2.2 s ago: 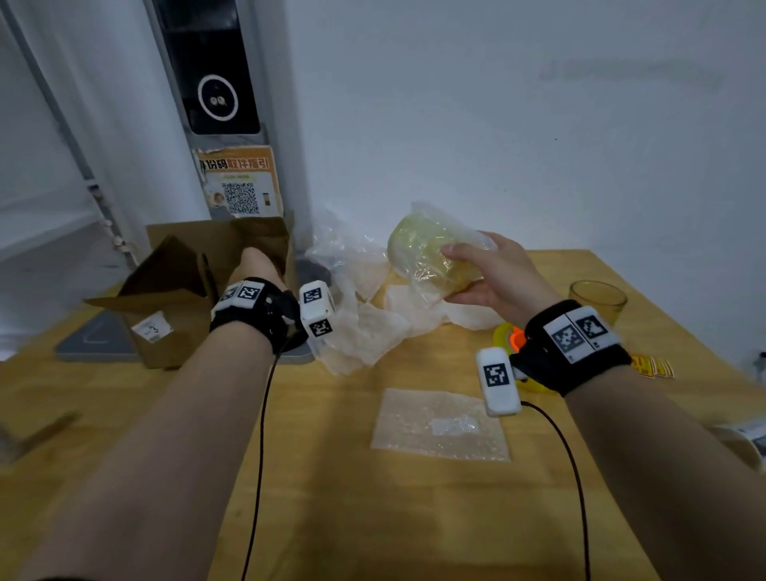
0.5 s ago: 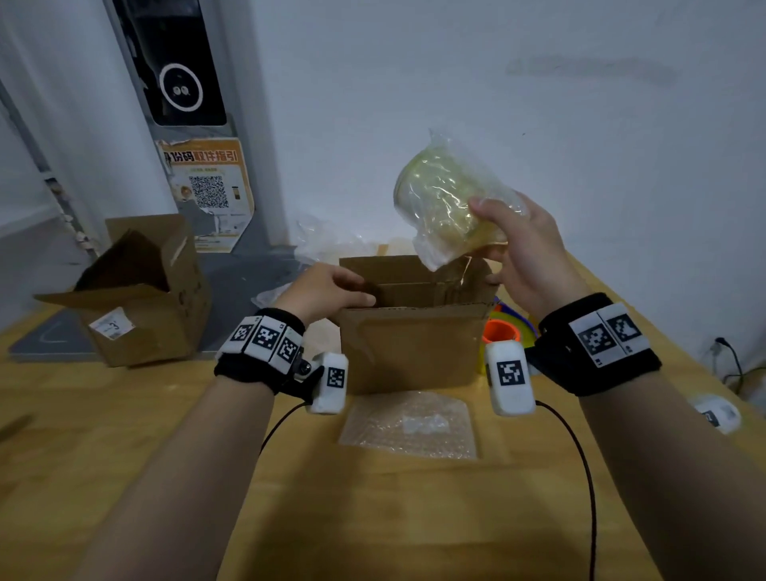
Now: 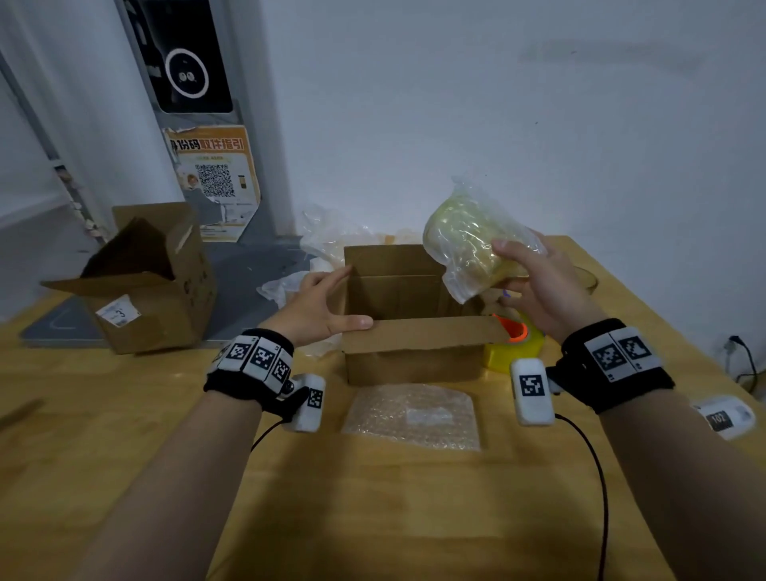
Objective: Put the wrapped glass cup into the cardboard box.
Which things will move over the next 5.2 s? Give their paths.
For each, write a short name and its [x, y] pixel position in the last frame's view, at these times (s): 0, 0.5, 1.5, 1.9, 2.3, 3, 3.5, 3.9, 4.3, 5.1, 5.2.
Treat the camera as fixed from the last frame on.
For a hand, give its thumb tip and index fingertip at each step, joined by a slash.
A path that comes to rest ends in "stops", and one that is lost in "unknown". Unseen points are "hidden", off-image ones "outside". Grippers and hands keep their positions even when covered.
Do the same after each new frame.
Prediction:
wrapped glass cup: [476, 242] [442, 259] [408, 312] [408, 312] [408, 312] [408, 312] hidden hidden hidden hidden hidden
plain cardboard box: [413, 317] [416, 322] [412, 324] [415, 326] [422, 335] [418, 336] [414, 327] [414, 325] [418, 326] [412, 321] [412, 321]
small bubble wrap pouch: [413, 417] [413, 417] [413, 417] [413, 417] [414, 425] [434, 276] [382, 305] [401, 315] [407, 308] [395, 298] [395, 298]
left hand: [374, 320]/[351, 268] [379, 335]/[352, 270] [371, 305]/[350, 276] [310, 268]/[315, 255] [343, 310]/[371, 318] [347, 293]/[362, 281] [357, 282]/[367, 274] [410, 273]/[387, 317] [411, 275]/[389, 307] [314, 335]/[315, 338] [321, 334]/[323, 337]
right hand: [492, 242]/[497, 225] [456, 282]/[463, 228] [453, 273]/[445, 275] [448, 284]/[466, 323] [414, 432]/[435, 442] [467, 257]/[453, 279] [388, 298]/[426, 333] [385, 278]/[392, 322] [404, 268]/[413, 307] [376, 337]/[379, 353] [376, 336]/[379, 352]

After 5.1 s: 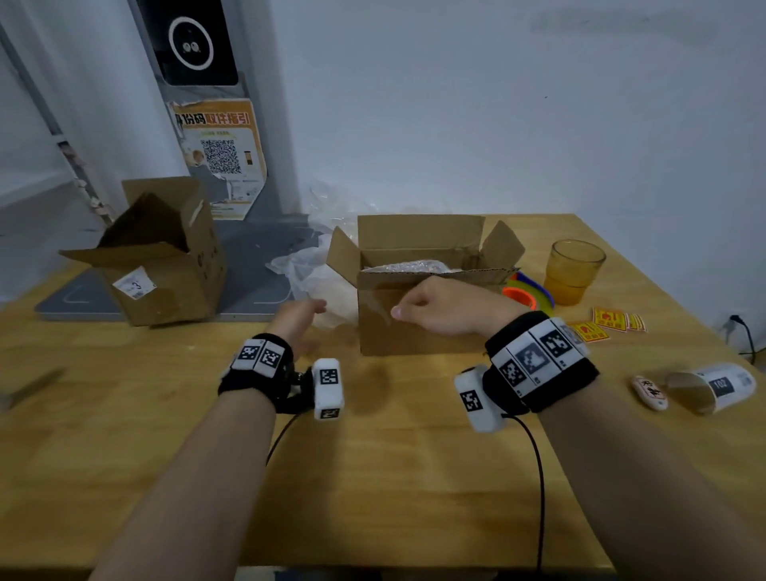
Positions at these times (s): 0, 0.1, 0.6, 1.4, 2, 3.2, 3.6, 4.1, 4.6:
plain cardboard box: [423, 287] [423, 287] [423, 287] [423, 287] [420, 287] [369, 249] stops
white foam wrapping sheet: [317, 281] [317, 281] [274, 217] [511, 194] [537, 124] [386, 90] [364, 131] [377, 112] [365, 209]
left hand: [326, 307]/[328, 310] [332, 307]/[334, 310] [286, 195]/[279, 179] [429, 181]/[456, 162] [332, 253]/[341, 258] [258, 112]/[284, 145] [334, 136]/[331, 125] [335, 98]/[356, 91] [332, 266]/[333, 250]
right hand: [390, 305]/[393, 321] [390, 305]/[393, 321] [384, 312]/[391, 330] [454, 205]/[465, 204] [539, 113]/[524, 123] [394, 79]/[392, 86] [418, 188]/[415, 199] [410, 139]/[402, 122] [391, 252]/[407, 247]

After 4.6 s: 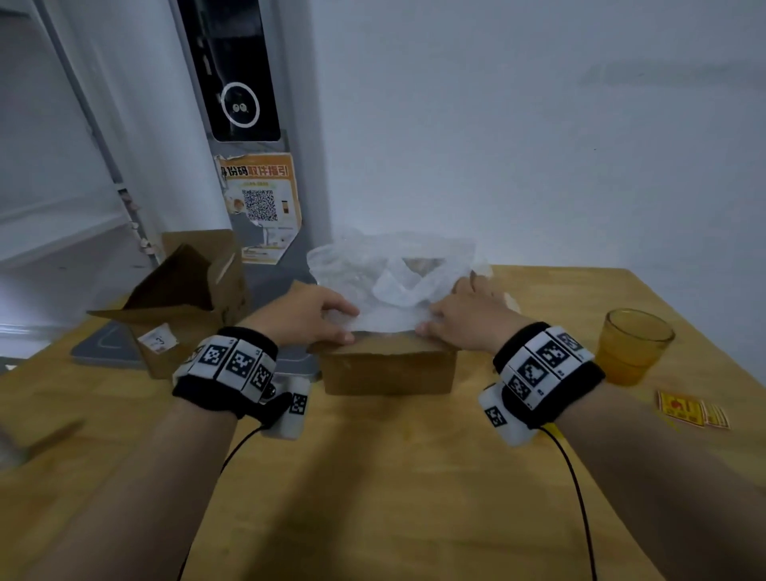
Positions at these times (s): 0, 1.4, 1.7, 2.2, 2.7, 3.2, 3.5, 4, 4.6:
plain cardboard box: [390, 347] [389, 330] [389, 327] [417, 334] [419, 337] [422, 336] [423, 334] [428, 334] [431, 336]
white foam wrapping sheet: [393, 281] [384, 300] [383, 301] [419, 308] [412, 307] [406, 310] [409, 315] [412, 314] [427, 301]
left hand: [356, 336]/[358, 315] [360, 367]/[347, 321] [356, 360]/[352, 317] [393, 368]/[384, 321] [396, 368]/[383, 318] [381, 324]/[388, 328] [379, 327]/[383, 328] [375, 313]/[384, 302] [363, 273]/[396, 314]
right hand: [421, 320]/[438, 313] [418, 355]/[442, 329] [407, 313]/[425, 338] [474, 316]/[490, 307] [456, 309]/[458, 320] [442, 320]/[463, 326] [457, 323]/[442, 329] [432, 317]/[445, 339] [472, 289]/[458, 302]

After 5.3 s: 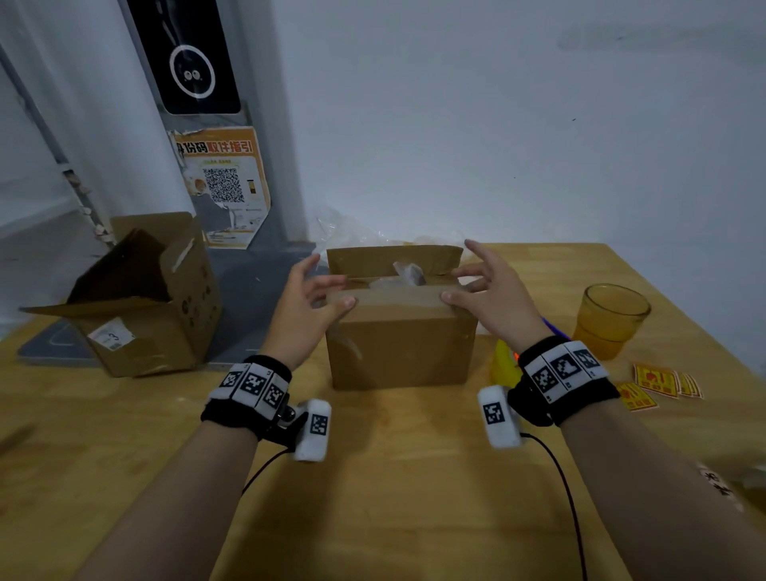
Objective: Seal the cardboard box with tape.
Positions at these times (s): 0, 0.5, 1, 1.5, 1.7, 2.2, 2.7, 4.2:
plain cardboard box: [399, 323] [402, 324] [402, 331] [410, 351] [420, 365] [442, 386] [444, 380] [443, 376]
blue and orange tape dispenser with yellow roll: [515, 357] [515, 357] [515, 357] [515, 357] [515, 357] [515, 357] [565, 378] [479, 277]
left hand: [353, 300]/[322, 259] [356, 294]/[364, 252] [379, 300]/[373, 286] [379, 316]/[381, 301] [402, 333]/[392, 311] [451, 346]/[466, 342] [466, 343]/[464, 345] [406, 284]/[381, 247]
right hand: [441, 291]/[464, 241] [441, 294]/[450, 255] [443, 293]/[436, 282] [453, 319]/[451, 307] [466, 330]/[465, 323] [509, 345]/[501, 348] [547, 363]/[570, 374] [478, 263]/[488, 257]

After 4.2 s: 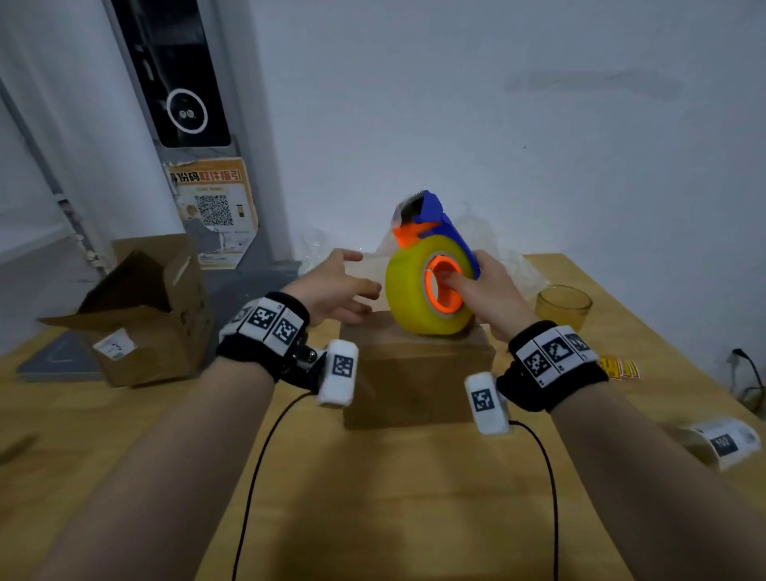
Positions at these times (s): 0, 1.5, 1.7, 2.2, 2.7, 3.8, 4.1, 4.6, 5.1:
blue and orange tape dispenser with yellow roll: [431, 270] [439, 264] [446, 253] [436, 286] [441, 285] [463, 287] stops
left hand: [380, 286]/[359, 257] [379, 271]/[382, 282] [377, 289]/[385, 299] [362, 277]/[376, 300] [367, 295]/[371, 304] [298, 340]/[302, 350] [308, 350]/[312, 364] [335, 355]/[343, 385] [380, 361]/[376, 347]
right hand: [440, 266]/[449, 262] [449, 266]/[456, 262] [460, 249]/[476, 233] [461, 283]/[470, 244] [453, 293]/[474, 273] [489, 286]/[496, 273] [491, 287]/[498, 272] stops

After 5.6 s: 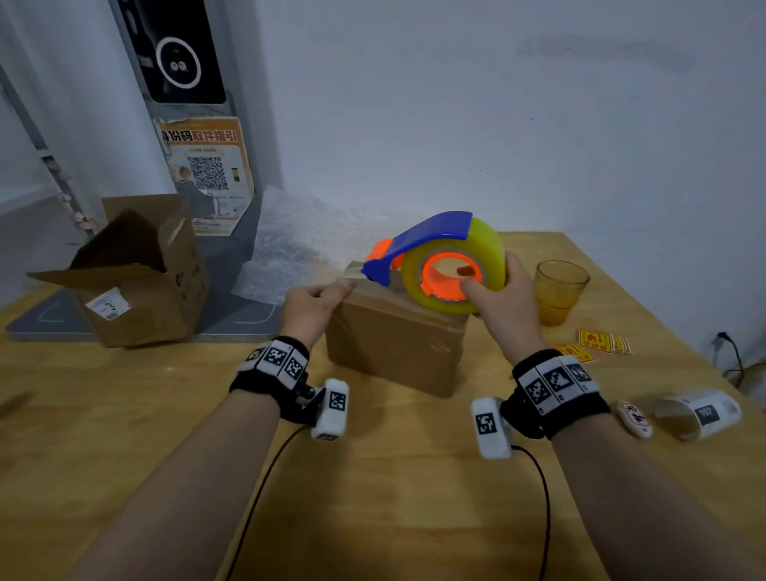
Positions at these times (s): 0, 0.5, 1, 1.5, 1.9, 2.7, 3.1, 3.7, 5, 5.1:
plain cardboard box: [397, 332] [417, 330] [431, 324] [432, 325] [436, 323] [427, 310] [428, 308] [430, 308] [437, 296] [436, 293]
blue and orange tape dispenser with yellow roll: [440, 262] [443, 264] [446, 263] [445, 266] [467, 274] [517, 361] [521, 376] [530, 383] [486, 386] [478, 384]
left hand: [349, 275]/[346, 298] [402, 292]/[382, 287] [454, 334]/[420, 302] [454, 328]/[418, 291] [451, 327]/[422, 293] [448, 321]/[423, 289] [447, 319]/[417, 282] [447, 320]/[412, 277] [436, 321]/[417, 270] [433, 317]/[418, 266]
right hand: [461, 279]/[474, 266] [440, 298]/[462, 265] [438, 276]/[442, 273] [444, 242]/[434, 263] [468, 229]/[464, 256] [518, 308]/[511, 351] [523, 323]/[516, 369] [534, 336]/[532, 388] [479, 364]/[474, 378] [469, 369]/[462, 374]

